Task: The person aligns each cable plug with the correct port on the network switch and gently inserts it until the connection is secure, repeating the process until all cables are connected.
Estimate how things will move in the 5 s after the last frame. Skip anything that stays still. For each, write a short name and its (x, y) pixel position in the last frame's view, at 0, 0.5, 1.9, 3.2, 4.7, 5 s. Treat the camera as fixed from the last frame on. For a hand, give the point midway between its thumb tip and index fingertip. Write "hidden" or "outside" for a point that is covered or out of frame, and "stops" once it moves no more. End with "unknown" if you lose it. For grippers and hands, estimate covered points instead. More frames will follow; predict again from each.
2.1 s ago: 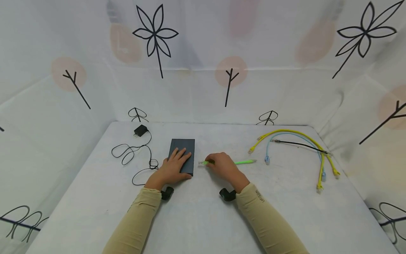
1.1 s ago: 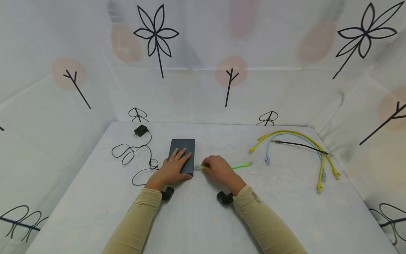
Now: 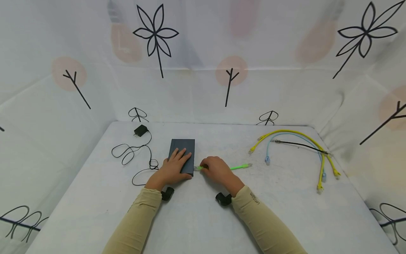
right hand: (206, 170) (205, 170) (204, 170) (205, 169) (218, 174) (221, 174)

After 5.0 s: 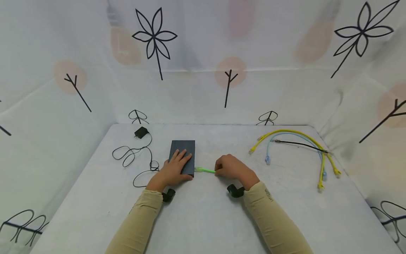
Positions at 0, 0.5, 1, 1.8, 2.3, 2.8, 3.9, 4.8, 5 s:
right hand: (221, 175) (229, 172) (239, 166) (255, 157) (263, 153) (271, 153) (285, 142) stops

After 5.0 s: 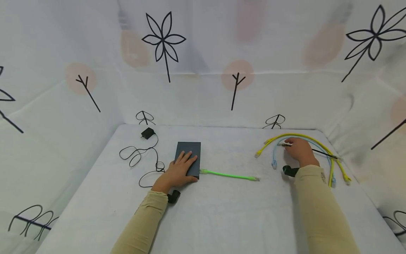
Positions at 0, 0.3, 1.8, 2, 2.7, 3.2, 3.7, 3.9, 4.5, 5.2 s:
black ethernet cable: (311, 149) (310, 150) (303, 159) (299, 161) (290, 162) (282, 161) (274, 164) (270, 165) (261, 166) (251, 165)
right hand: (292, 145) (291, 147) (284, 149) (281, 151) (273, 151) (266, 152) (256, 155) (253, 157) (243, 159) (233, 158)

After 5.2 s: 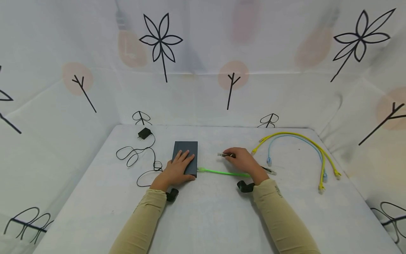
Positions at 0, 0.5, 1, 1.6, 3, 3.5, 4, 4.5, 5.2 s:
black ethernet cable: (247, 162) (241, 161) (236, 161) (231, 162) (227, 165) stops
right hand: (230, 156) (225, 156) (219, 158) (214, 162) (208, 165) (208, 166) unknown

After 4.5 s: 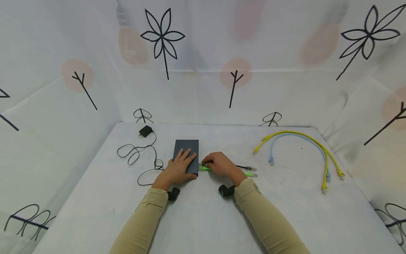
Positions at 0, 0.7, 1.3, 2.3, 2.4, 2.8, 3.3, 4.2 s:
right hand: (209, 164) (209, 164) (208, 167) (212, 167) (214, 167) (221, 167) (230, 165) (247, 159)

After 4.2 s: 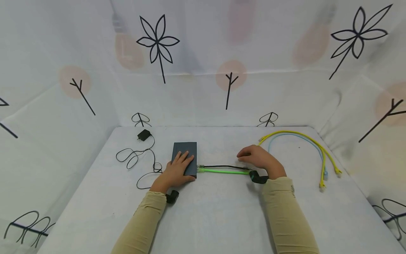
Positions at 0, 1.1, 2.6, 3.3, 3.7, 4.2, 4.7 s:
right hand: (244, 159) (270, 152) (299, 152) (307, 154) (313, 154) (316, 155) (322, 159)

